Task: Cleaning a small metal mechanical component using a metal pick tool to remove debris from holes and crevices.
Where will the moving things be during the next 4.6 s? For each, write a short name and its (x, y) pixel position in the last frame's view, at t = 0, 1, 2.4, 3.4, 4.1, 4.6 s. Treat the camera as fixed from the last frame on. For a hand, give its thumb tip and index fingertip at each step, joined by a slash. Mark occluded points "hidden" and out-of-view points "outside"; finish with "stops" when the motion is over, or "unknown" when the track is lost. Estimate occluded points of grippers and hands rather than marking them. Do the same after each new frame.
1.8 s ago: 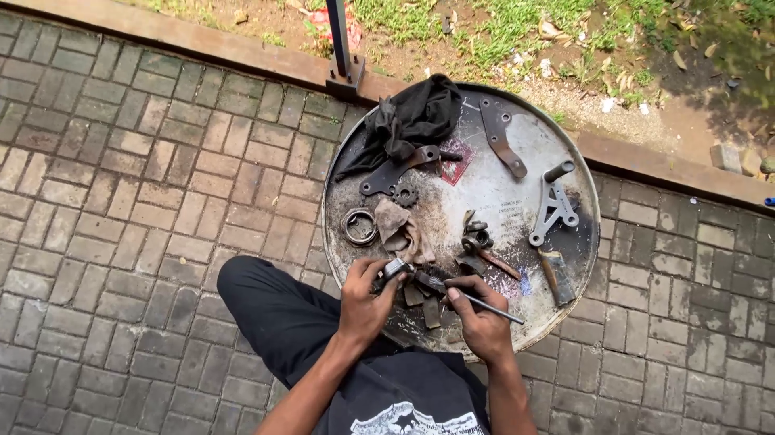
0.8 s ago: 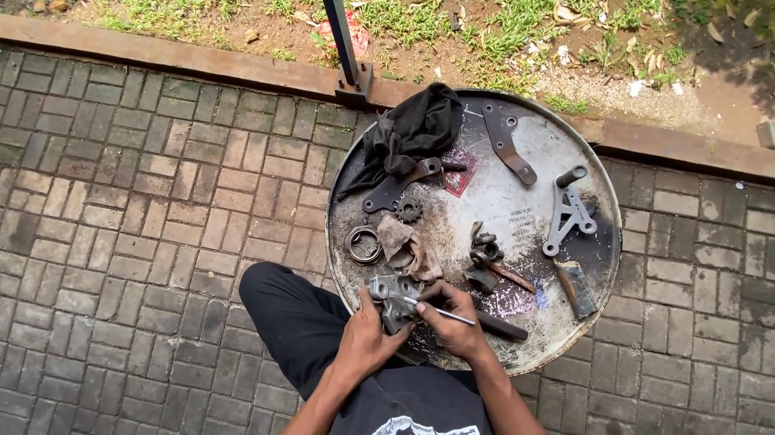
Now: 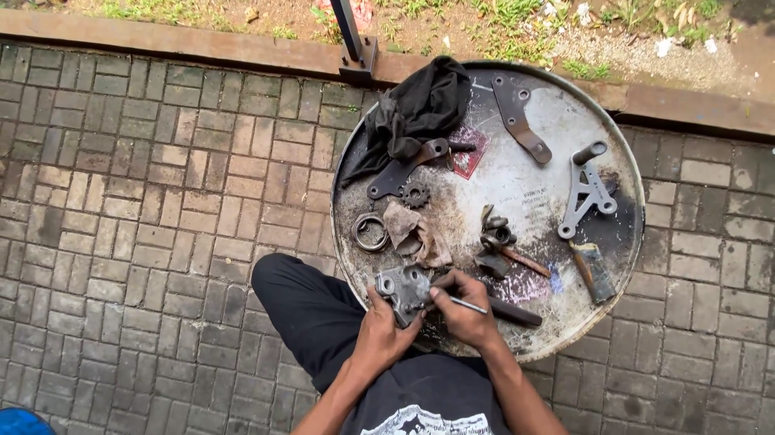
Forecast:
thin metal pick tool: (455, 301) (452, 291) (451, 293) (431, 294) (447, 300) (455, 296)
right hand: (431, 291)/(433, 292) (427, 284)/(430, 287) (424, 286)/(427, 286) (409, 286)/(410, 286) (419, 289)/(421, 292) (437, 292)/(441, 295)

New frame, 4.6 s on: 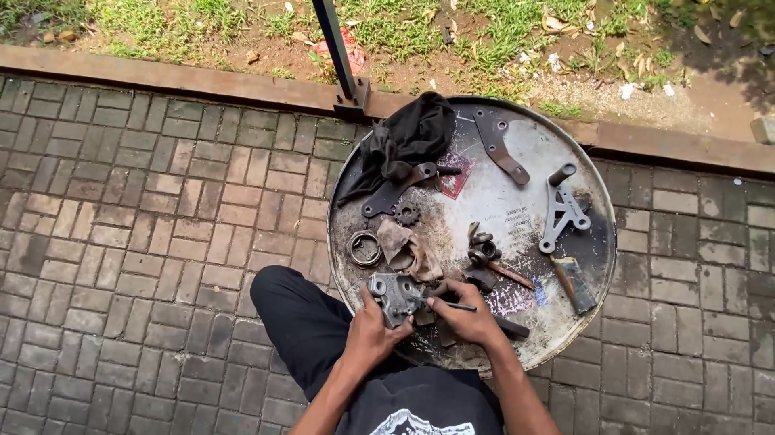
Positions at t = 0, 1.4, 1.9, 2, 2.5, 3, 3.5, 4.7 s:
thin metal pick tool: (446, 303) (434, 290) (436, 289) (434, 293) (434, 290) (440, 291) (460, 296) (468, 326)
left hand: (410, 319)/(365, 285) (409, 314)/(372, 277) (408, 314)/(364, 273) (410, 315)/(366, 274) (405, 311)/(367, 273) (411, 314)/(362, 273) (407, 320)/(377, 278) (410, 335)/(376, 279)
right hand: (429, 300)/(432, 303) (417, 287)/(413, 287) (426, 288)/(419, 290) (419, 292)/(411, 288) (421, 287)/(414, 286) (427, 290)/(417, 287) (434, 292)/(440, 288) (434, 322)/(445, 328)

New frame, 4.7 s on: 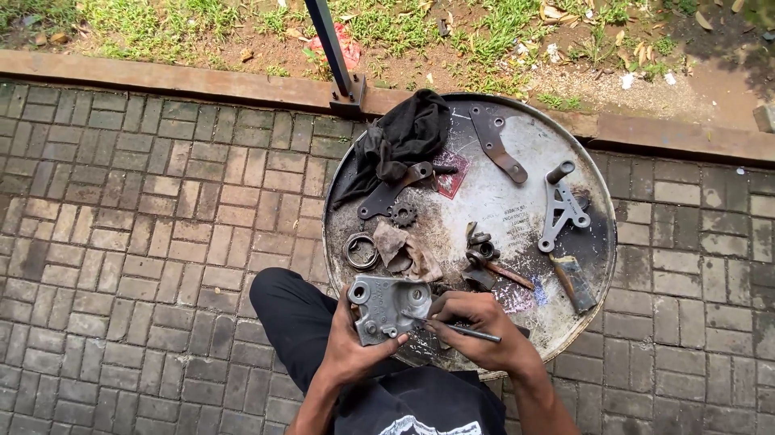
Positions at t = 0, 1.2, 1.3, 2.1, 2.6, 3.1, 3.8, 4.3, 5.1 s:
thin metal pick tool: (463, 331) (464, 322) (458, 313) (463, 328) (469, 313) (477, 316) stops
left hand: (404, 340)/(370, 283) (398, 348)/(375, 288) (400, 348)/(379, 291) (404, 341)/(380, 284) (404, 342)/(378, 284) (411, 338)/(367, 307) (405, 342)/(363, 308) (411, 339)/(369, 309) (404, 321)/(363, 282)
right hand: (428, 328)/(440, 333) (430, 327)/(431, 331) (433, 310)/(434, 312) (423, 320)/(425, 324) (435, 309)/(435, 311) (441, 312)/(444, 317) (438, 314)/(437, 321) (437, 322)/(441, 329) (433, 306)/(436, 306)

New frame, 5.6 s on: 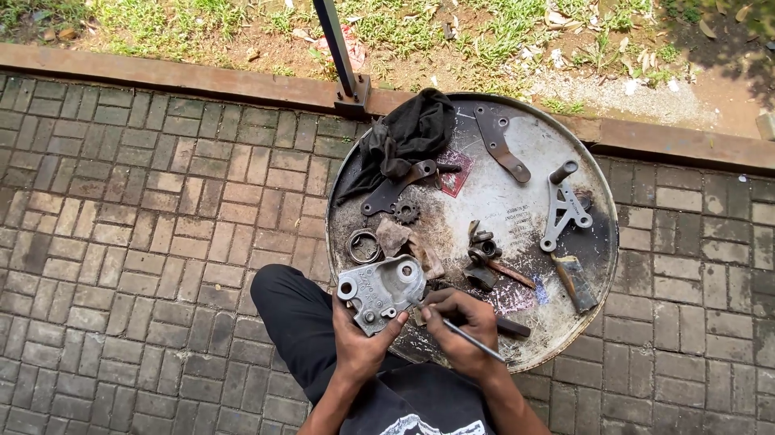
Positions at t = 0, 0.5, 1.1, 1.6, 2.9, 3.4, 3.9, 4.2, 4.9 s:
gray cast metal housing with holes: (380, 291) (381, 293) (379, 292) (376, 291) (389, 297) (407, 304) (411, 309) stops
thin metal pick tool: (465, 336) (466, 331) (463, 348) (460, 342) (486, 316) (476, 323) (473, 326) (475, 319) (471, 317)
left hand: (405, 315)/(362, 277) (406, 315)/(363, 279) (405, 313)/(361, 278) (403, 311)/(357, 276) (414, 320)/(374, 284) (424, 334)/(390, 303) (422, 336)/(395, 302) (422, 339)/(395, 307) (418, 339)/(396, 310)
right hand: (424, 311)/(431, 316) (432, 305)/(436, 310) (423, 323)/(431, 326) (418, 317)/(427, 320) (447, 296)/(453, 298) (439, 310)/(443, 317) (437, 317)/(444, 324) (441, 311)/(445, 317) (442, 306)/(446, 314)

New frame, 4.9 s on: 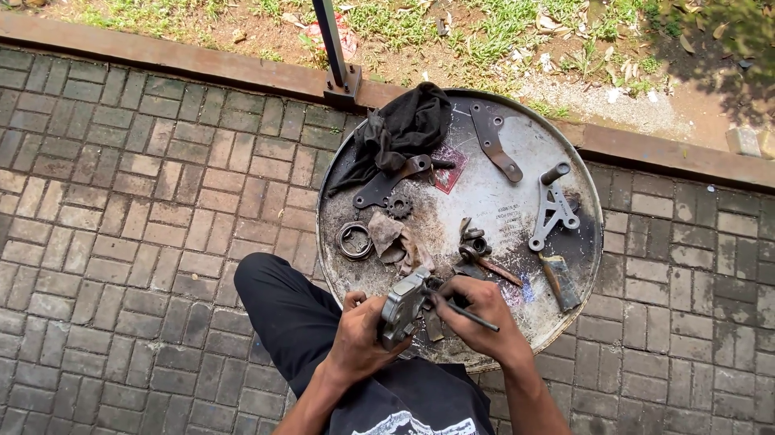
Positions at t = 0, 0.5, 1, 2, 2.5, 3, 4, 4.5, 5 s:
gray cast metal housing with holes: (404, 304) (406, 308) (403, 309) (384, 296) (389, 300) (389, 302) (394, 310) stops
thin metal pick tool: (465, 313) (463, 321) (462, 311) (488, 299) (466, 293) (465, 295) (461, 301) (454, 308) (452, 286)
left hand: (410, 334)/(391, 304) (410, 330)/(396, 297) (411, 334)/(395, 302) (401, 330)/(370, 297) (402, 330)/(353, 285) (405, 331)/(369, 291) (408, 336)/(383, 304) (402, 336)/(385, 300) (402, 325)/(390, 301)
right hand: (436, 302)/(439, 310) (429, 316)/(432, 324) (426, 310)/(427, 315) (449, 287)/(451, 286) (440, 279)/(443, 285) (430, 288)/(434, 295) (421, 294)/(424, 298) (413, 297)/(420, 307) (420, 285)/(415, 289)

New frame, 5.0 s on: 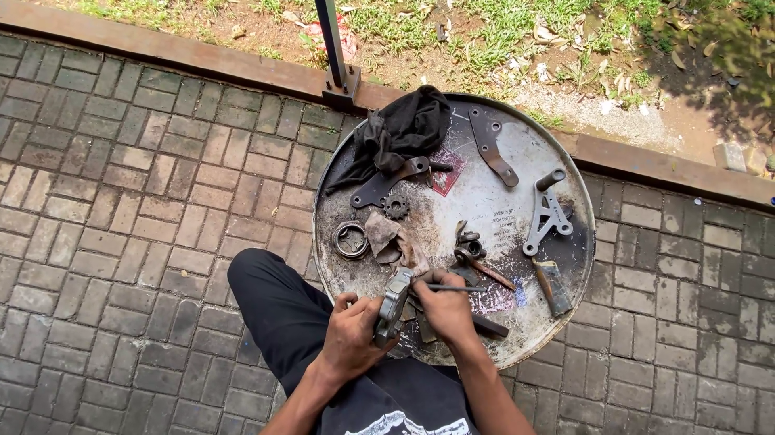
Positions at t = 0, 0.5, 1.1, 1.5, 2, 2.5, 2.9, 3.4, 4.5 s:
gray cast metal housing with holes: (392, 306) (391, 309) (388, 310) (387, 308) (380, 311) (373, 305) (374, 306) (375, 300) (378, 292)
thin metal pick tool: (448, 288) (447, 287) (449, 293) (442, 303) (438, 305) (444, 301) (438, 304) (444, 302) (429, 312)
left hand: (397, 325)/(386, 300) (394, 331)/(384, 302) (399, 337)/(379, 302) (397, 339)/(378, 304) (390, 338)/(371, 313) (386, 335)/(362, 301) (390, 333)/(364, 299) (391, 330)/(361, 288) (395, 318)/(371, 284)
right hand: (416, 286)/(411, 289) (414, 279)/(411, 287) (412, 284)/(410, 294) (403, 293)/(403, 302) (400, 298)/(401, 307) (400, 290)/(402, 296) (401, 287)/(401, 295) (402, 290)/(400, 297) (390, 313)/(387, 314)

